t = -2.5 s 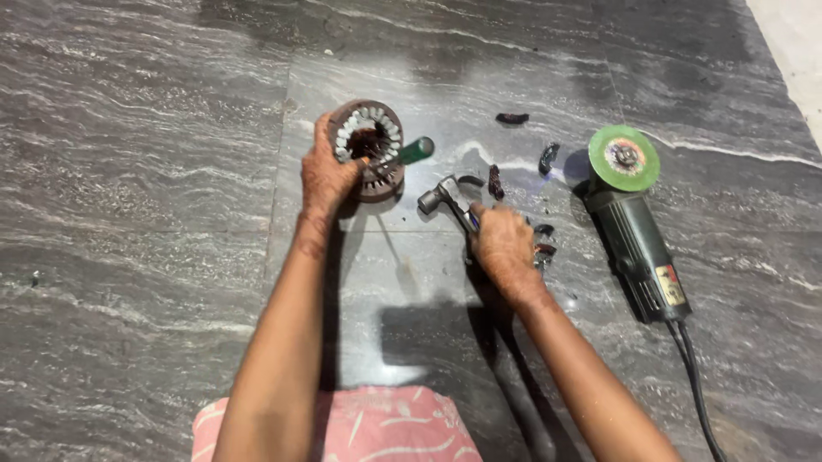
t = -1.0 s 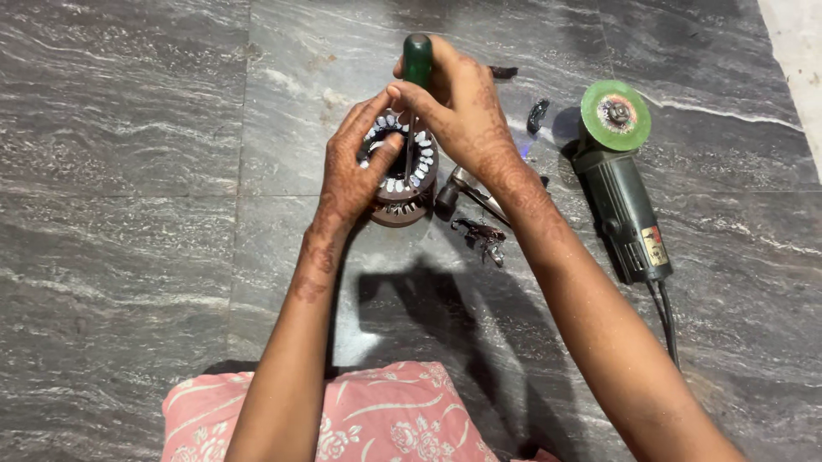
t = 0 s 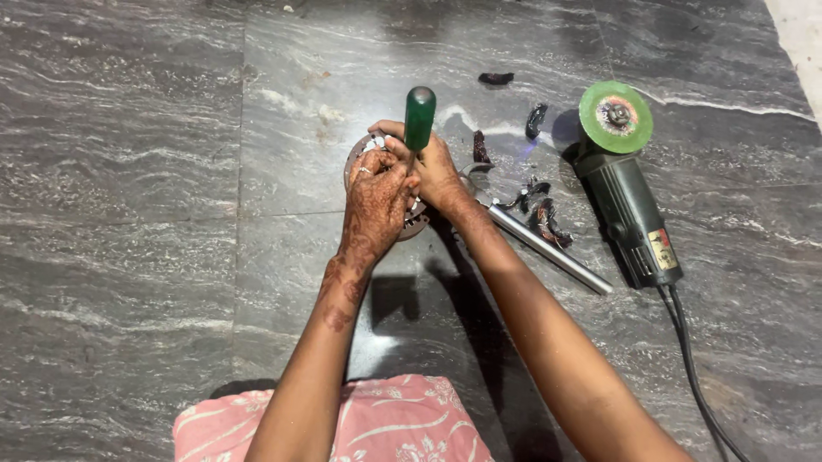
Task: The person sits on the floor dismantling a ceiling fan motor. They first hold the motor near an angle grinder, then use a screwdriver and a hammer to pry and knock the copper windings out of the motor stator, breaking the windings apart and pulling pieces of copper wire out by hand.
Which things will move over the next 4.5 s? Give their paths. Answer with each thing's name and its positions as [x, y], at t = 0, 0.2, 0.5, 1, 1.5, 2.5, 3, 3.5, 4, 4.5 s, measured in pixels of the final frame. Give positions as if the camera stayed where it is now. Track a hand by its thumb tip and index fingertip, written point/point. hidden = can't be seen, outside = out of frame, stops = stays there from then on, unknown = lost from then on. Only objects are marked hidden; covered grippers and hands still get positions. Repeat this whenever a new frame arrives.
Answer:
green-handled screwdriver: [415, 149] [414, 162] [438, 206] [405, 202] [415, 175] [416, 212] [433, 229] [417, 230] [419, 232] [426, 217]
round motor stator with white slots: [383, 171] [387, 170] [382, 165] [385, 166] [385, 167] [385, 165] [389, 174] [396, 188] stops
left hand: [413, 175]/[419, 163] [427, 175]/[417, 166] [440, 181]/[430, 194] [406, 205]/[410, 191] [406, 198]/[413, 180] [394, 212]/[407, 194] [398, 229]/[417, 210] [413, 233]/[408, 220] [405, 233]/[411, 224] [411, 224]/[419, 205]
right hand: [383, 136]/[375, 127] [382, 139]/[378, 129] [380, 128]/[375, 118] [387, 133]/[380, 127] [385, 131]/[381, 128] [386, 133]/[382, 126] [391, 142]/[387, 123] [404, 215]/[415, 252] [429, 225]/[414, 243] [484, 231]/[503, 217]

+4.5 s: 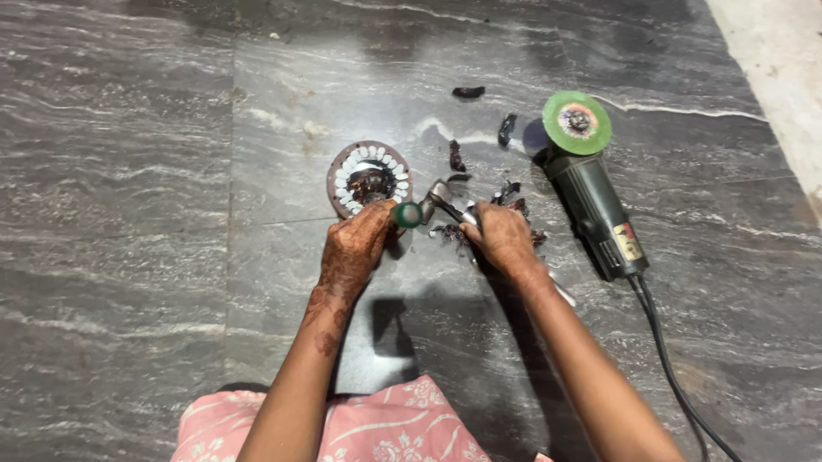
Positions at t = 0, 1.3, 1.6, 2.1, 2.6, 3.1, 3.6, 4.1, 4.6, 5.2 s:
steel claw hammer: [485, 235] [581, 190] [568, 173] [528, 197] [524, 197] [548, 181] [505, 202] [602, 176] [477, 197] [492, 204]
green-handled screwdriver: [399, 214] [401, 210] [397, 205] [401, 194] [394, 201] [390, 189] [388, 188] [387, 187] [389, 184] [379, 176]
left hand: [386, 221]/[392, 203] [392, 216]/[394, 201] [390, 213]/[394, 196] [387, 207]/[389, 193] [384, 206]/[389, 192] [377, 201]/[381, 185] [377, 198]/[382, 187] [374, 198]/[378, 181] [373, 194]/[375, 174] [368, 185]/[371, 176]
right hand: [460, 230]/[478, 217] [567, 234]/[552, 207] [572, 215]/[560, 198] [552, 218]/[540, 203] [521, 217]/[516, 188] [511, 202]/[500, 184] [508, 226]/[507, 201] [600, 217]/[573, 206] [502, 207]/[491, 200] [490, 218]/[488, 214]

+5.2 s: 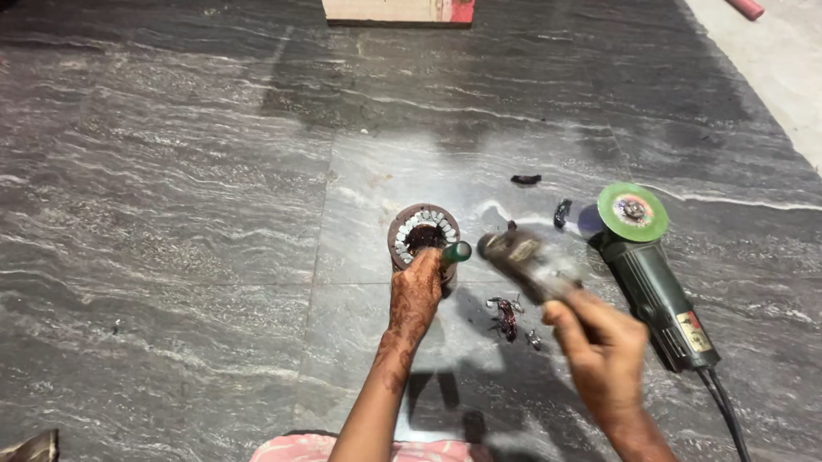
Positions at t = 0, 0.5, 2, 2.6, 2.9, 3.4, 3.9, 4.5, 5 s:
steel claw hammer: [555, 293] [603, 268] [622, 251] [557, 259] [514, 277] [548, 310] [552, 302] stops
green-handled screwdriver: [444, 257] [438, 266] [439, 256] [434, 252] [430, 252] [431, 250] [435, 252] [458, 169] [473, 200]
round motor stator with white slots: [424, 237] [424, 237] [424, 237] [424, 237] [424, 237] [424, 237] [400, 233] [400, 222] [405, 256]
round motor stator with copper windings: hidden hidden hidden hidden hidden [414, 271] [414, 271] [410, 260] [421, 289]
left hand: [434, 264]/[437, 256] [426, 271]/[431, 260] [425, 266]/[429, 244] [423, 261]/[425, 240] [420, 258]/[423, 240] [396, 244]/[368, 214] [384, 233]/[376, 223] [385, 228]/[378, 223] [421, 295]/[396, 244]
right hand: [554, 307]/[551, 302] [606, 304]/[599, 281] [609, 279]/[587, 282] [552, 269]/[552, 252] [523, 293]/[524, 283] [531, 302]/[537, 303] [420, 262]/[420, 229] [449, 147]/[454, 143] [464, 186]/[475, 171]

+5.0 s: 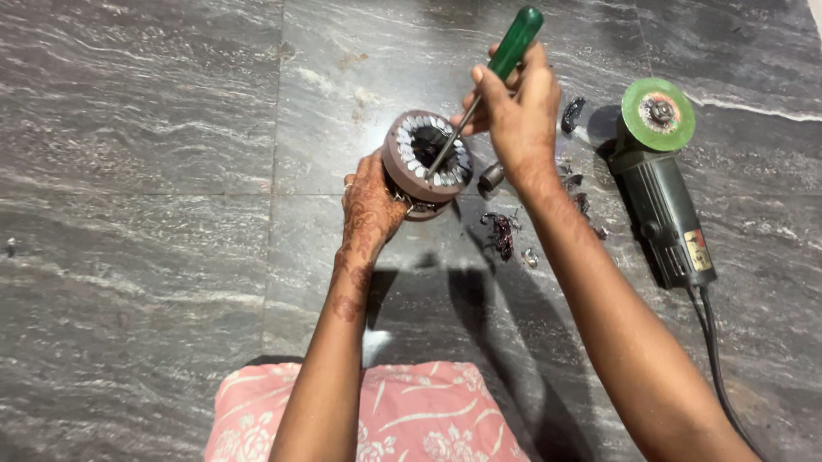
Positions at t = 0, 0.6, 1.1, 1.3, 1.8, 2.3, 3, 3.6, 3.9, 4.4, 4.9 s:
green-handled screwdriver: [485, 90] [473, 147] [478, 122] [476, 123] [480, 111] [505, 138] [502, 207] [499, 198] [500, 175] [495, 155] [544, 159]
round motor stator with white slots: [428, 154] [450, 190] [439, 179] [447, 190] [448, 184] [467, 189] [452, 186] [452, 181] [457, 155] [456, 133] [463, 137]
round motor stator with copper windings: [417, 199] [466, 255] stops
left hand: [415, 206]/[385, 145] [428, 190]/[423, 145] [435, 150]/[424, 140] [442, 158]/[440, 137] [448, 149]/[443, 130] [470, 143]/[460, 125] [466, 147]/[455, 132] [460, 147]/[454, 133] [467, 125]/[461, 113] [467, 101]/[459, 89] [458, 110]/[451, 92]
right hand: [484, 66]/[497, 47] [463, 135]/[468, 113] [476, 75]/[463, 90] [474, 82]/[466, 97] [485, 48]/[468, 66] [512, 72]/[498, 95] [499, 205]/[491, 213] [494, 207]/[488, 215] [493, 168]/[487, 182] [490, 149]/[486, 163] [588, 137]/[571, 159]

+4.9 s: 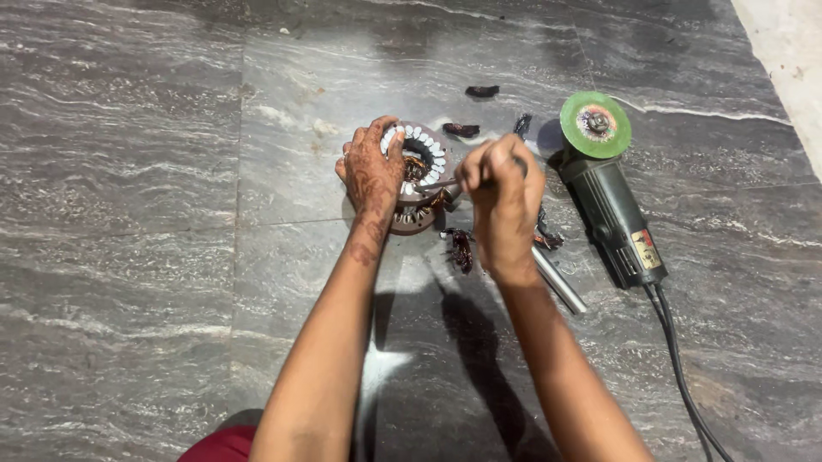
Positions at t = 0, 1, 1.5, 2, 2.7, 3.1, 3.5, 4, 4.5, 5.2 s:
steel claw hammer: [533, 254] [533, 254] [533, 254] [533, 254] [533, 254] [533, 254] [533, 254] [533, 254] [513, 249] [499, 230]
green-handled screwdriver: [473, 177] [473, 158] [461, 159] [441, 148] [441, 154] [439, 158] [439, 159] [412, 180] [408, 188] [407, 204]
round motor stator with white slots: [407, 160] [403, 182] [400, 185] [409, 183] [394, 194] [392, 192] [393, 190] [392, 201] [400, 191] [400, 191]
left hand: [403, 136]/[394, 120] [385, 169]/[365, 152] [406, 157]/[423, 147] [410, 186]/[424, 167] [423, 207]/[425, 195] [420, 210]/[420, 195] [423, 206]/[418, 194] [414, 212]/[413, 195] [422, 215]/[422, 201] [412, 220]/[425, 204]
right hand: [497, 156]/[489, 177] [489, 107]/[485, 139] [475, 106]/[473, 145] [430, 101]/[433, 136] [418, 130]/[422, 154] [411, 133]/[420, 158] [411, 137]/[420, 159] [402, 182]/[400, 170] [501, 256]/[523, 228] [479, 224]/[499, 206]

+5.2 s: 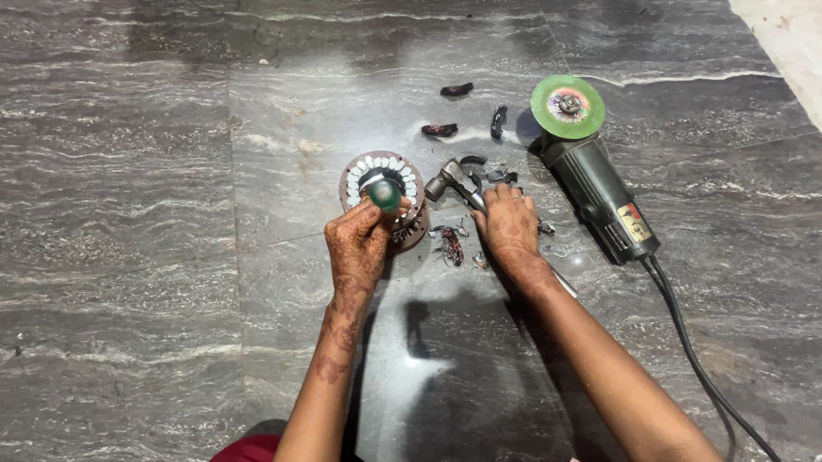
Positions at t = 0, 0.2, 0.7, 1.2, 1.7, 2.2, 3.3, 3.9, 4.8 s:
steel claw hammer: [489, 217] [490, 216] [491, 216] [492, 214] [489, 208] [491, 207] [482, 236] [486, 249] [488, 256]
green-handled screwdriver: [388, 200] [377, 193] [384, 187] [384, 180] [397, 190] [415, 212] [390, 183] [378, 202] [397, 197]
left hand: [395, 215]/[404, 198] [395, 207]/[398, 191] [398, 199]/[395, 184] [405, 194]/[398, 185] [405, 207]/[406, 190] [408, 214]/[409, 206] [404, 199]/[397, 188] [400, 209]/[397, 197] [404, 208]/[404, 193]
right hand: [471, 214]/[488, 194] [474, 216]/[485, 201] [474, 219]/[485, 202] [472, 218]/[487, 200] [474, 212]/[484, 193] [473, 213]/[484, 192] [460, 219]/[475, 217] [464, 238]/[467, 242] [462, 239]/[472, 246]

